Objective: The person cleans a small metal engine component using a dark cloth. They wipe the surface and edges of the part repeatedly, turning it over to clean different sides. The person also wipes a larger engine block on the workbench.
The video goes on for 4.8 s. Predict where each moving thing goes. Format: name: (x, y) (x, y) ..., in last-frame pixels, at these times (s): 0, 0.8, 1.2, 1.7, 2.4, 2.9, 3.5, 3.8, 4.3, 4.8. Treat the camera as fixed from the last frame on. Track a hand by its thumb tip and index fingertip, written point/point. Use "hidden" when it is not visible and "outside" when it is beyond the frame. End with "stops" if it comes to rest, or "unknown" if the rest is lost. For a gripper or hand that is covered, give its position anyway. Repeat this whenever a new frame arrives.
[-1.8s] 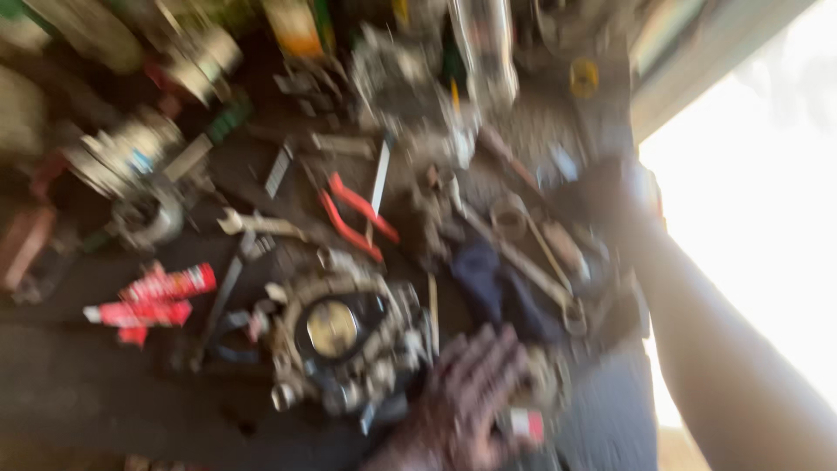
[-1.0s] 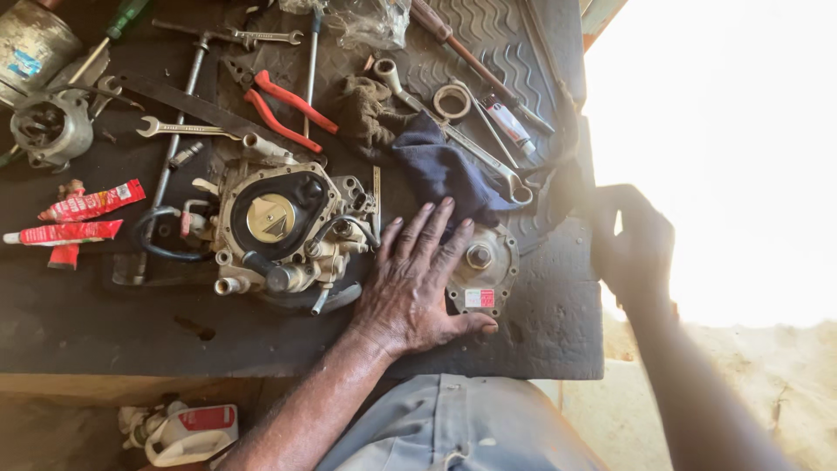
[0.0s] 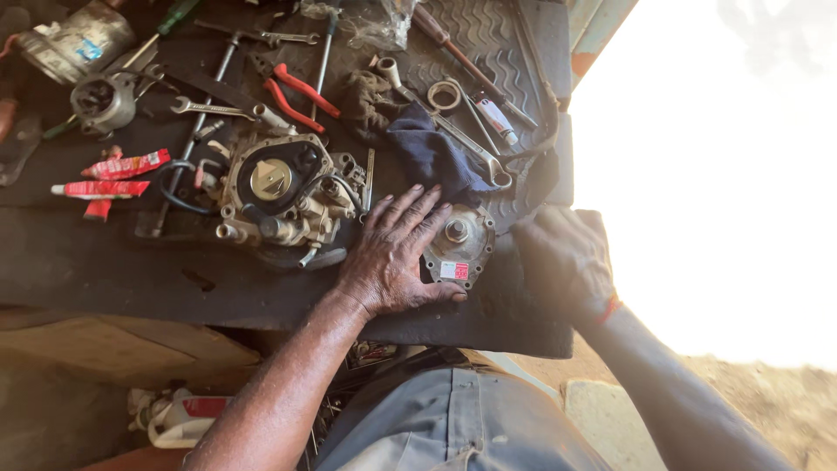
round metal cover plate with red and white label: (456, 241) (459, 239) (459, 240) (459, 240) (461, 239) (460, 238) (458, 238) (458, 238) (483, 254) (477, 256)
dark blue cloth: (432, 153) (432, 153) (432, 153) (432, 153) (432, 153) (432, 153) (431, 135) (417, 116) stops
dark scrubbing brush: (552, 222) (545, 254) (545, 256) (549, 247) (537, 265) (536, 251) (537, 251) (550, 241) (561, 246) (571, 267)
left hand: (464, 300)/(444, 203) (464, 300)/(445, 201) (466, 299)/(447, 201) (465, 298)/(446, 201) (467, 298)/(447, 200) (462, 296)/(450, 203) (486, 250)/(449, 168) (483, 203)/(427, 137) (480, 298)/(489, 194) (479, 303)/(468, 209)
right hand: (525, 250)/(515, 237) (506, 292)/(508, 275) (510, 284)/(502, 272) (520, 283)/(518, 284) (511, 288)/(510, 280) (509, 279)/(497, 260) (530, 262)/(527, 251) (552, 253)/(544, 240) (549, 255)/(545, 243) (517, 289)/(526, 282)

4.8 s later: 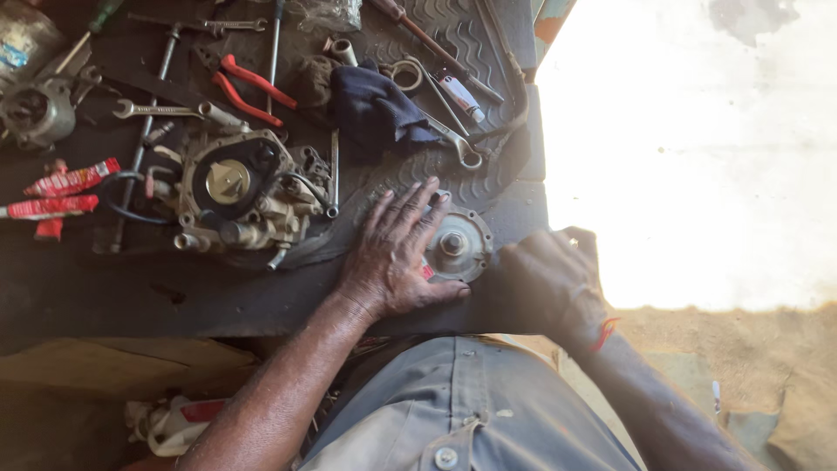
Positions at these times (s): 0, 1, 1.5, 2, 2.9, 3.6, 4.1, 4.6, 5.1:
dark scrubbing brush: (549, 245) (546, 228) (532, 212) (524, 222) (520, 193) (543, 226) (533, 203) (536, 213) (536, 221)
left hand: (461, 290)/(440, 195) (462, 294)/(437, 196) (437, 292)/(448, 194) (433, 284)/(449, 190) (431, 283)/(450, 187) (480, 297)/(441, 204) (481, 298)/(448, 213) (481, 291)/(445, 210) (480, 288)/(442, 206)
right hand: (498, 272)/(506, 264) (510, 255)/(498, 248) (503, 237)/(489, 230) (491, 244)/(478, 240) (492, 225)/(475, 223) (506, 247)/(492, 238) (513, 239)/(492, 233) (519, 251)/(494, 246) (510, 252)/(491, 252)

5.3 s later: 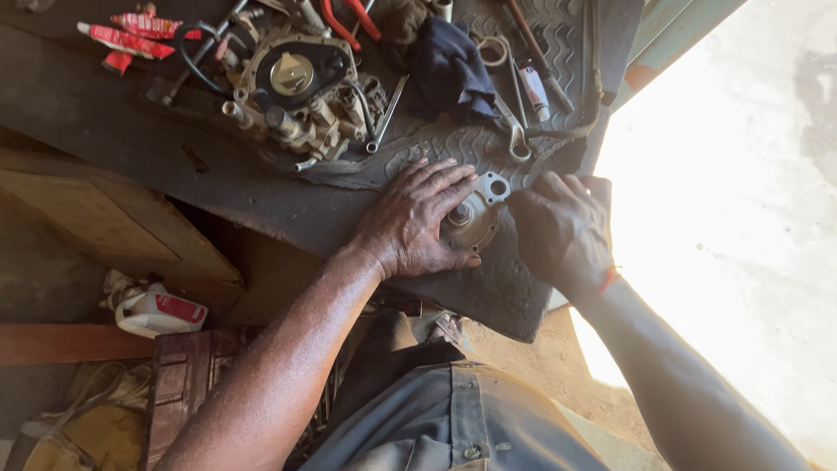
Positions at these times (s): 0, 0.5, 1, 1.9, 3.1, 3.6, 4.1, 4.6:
round metal cover plate with red and white label: (468, 215) (468, 210) (468, 212) (464, 213) (451, 204) (450, 199) stops
dark scrubbing brush: (560, 192) (553, 197) (552, 184) (539, 212) (511, 249) (485, 244) stops
left hand: (477, 264)/(474, 177) (476, 262)/(472, 174) (475, 261)/(473, 175) (475, 263)/(470, 173) (426, 247)/(439, 171) (428, 244)/(432, 167) stops
right hand: (528, 218)/(511, 208) (523, 222)/(504, 216) (524, 217)/(505, 207) (501, 235)/(494, 232) (512, 258)/(512, 248) (485, 248)/(484, 245) stops

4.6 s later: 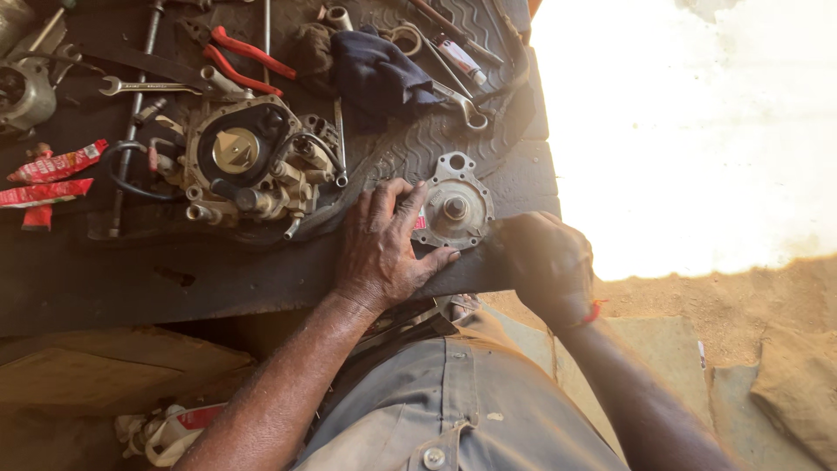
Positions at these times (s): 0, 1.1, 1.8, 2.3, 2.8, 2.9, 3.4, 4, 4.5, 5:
round metal cover plate with red and white label: (454, 207) (456, 207) (455, 203) (456, 205) (466, 211) (470, 215) stops
dark scrubbing brush: (505, 230) (522, 208) (502, 221) (504, 197) (515, 192) (515, 194) (523, 189) (531, 219) (523, 233) (524, 234)
left hand: (453, 257)/(424, 186) (444, 253)/(425, 184) (439, 247)/(426, 177) (442, 249)/(429, 178) (502, 260)/(431, 174) (505, 255)/(441, 172) (511, 254)/(454, 167) (514, 252)/(454, 169) (508, 252)/(452, 167) (506, 250)/(449, 167)
right hand: (509, 240)/(503, 234) (516, 217)/(517, 211) (493, 224)/(502, 220) (499, 213)/(505, 210) (518, 203)/(519, 195) (518, 200)/(517, 192) (524, 198)/(522, 191) (537, 216)/(533, 216) (532, 224)/(531, 223) (531, 227)/(531, 226)

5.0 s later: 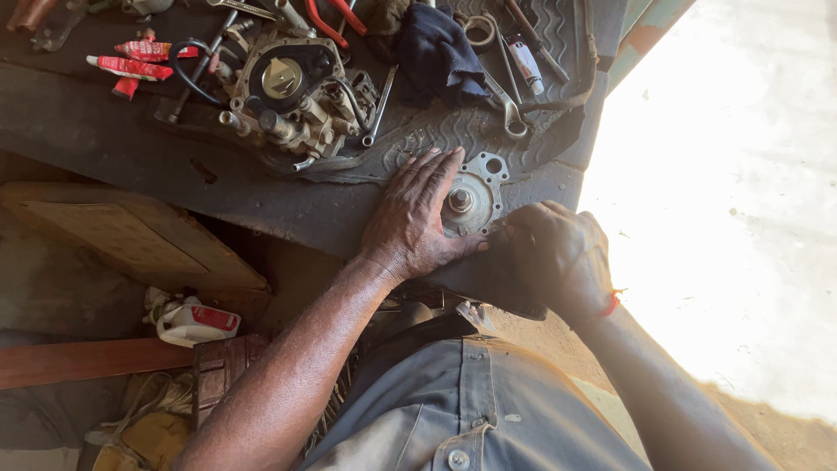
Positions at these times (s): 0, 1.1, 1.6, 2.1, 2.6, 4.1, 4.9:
round metal cover plate with red and white label: (466, 199) (466, 204) (463, 200) (469, 209) (460, 203) (439, 178) (439, 184)
dark scrubbing brush: (502, 233) (517, 189) (508, 180) (521, 168) (512, 176) (512, 176) (505, 226)
left hand: (484, 245)/(456, 147) (488, 254)/(454, 144) (475, 245)/(460, 144) (489, 256)/(470, 150) (480, 246)/(435, 162) (452, 230)/(434, 130) (441, 237)/(436, 135)
right hand: (510, 229)/(513, 228) (526, 195)/(523, 186) (511, 192)/(516, 191) (525, 175)/(520, 163) (513, 186)/(503, 174) (480, 199)/(464, 185) (472, 231)/(462, 223)

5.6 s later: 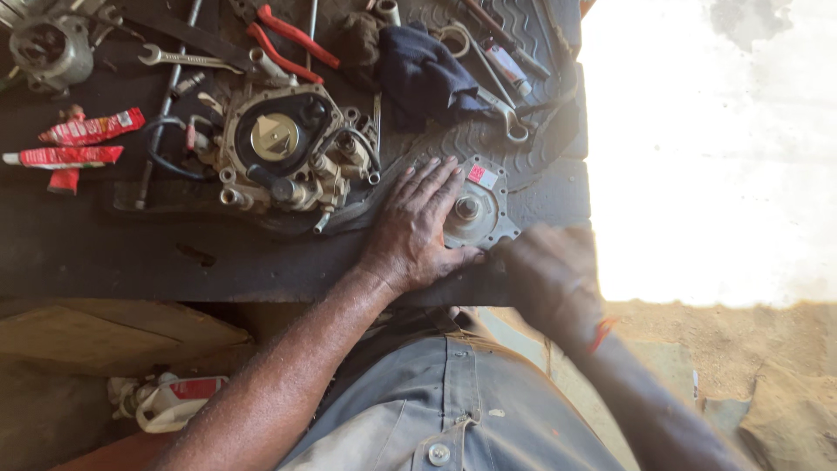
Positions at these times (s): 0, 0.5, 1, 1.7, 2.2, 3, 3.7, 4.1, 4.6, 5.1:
dark scrubbing brush: (547, 241) (579, 230) (568, 234) (561, 185) (556, 220) (571, 229) (523, 223) stops
left hand: (479, 252)/(459, 169) (480, 250)/(457, 166) (478, 249)/(461, 165) (473, 245)/(458, 162) (474, 244)/(459, 159) (461, 254)/(480, 165) (498, 281)/(469, 169) stops
right hand: (497, 261)/(495, 256) (539, 232)/(532, 236) (514, 244)/(521, 238) (531, 215)/(507, 214) (522, 245)/(506, 236) (523, 254)/(528, 238) (523, 223)/(524, 214) (519, 233)/(523, 229) (521, 214)/(525, 219) (516, 215)/(521, 217)

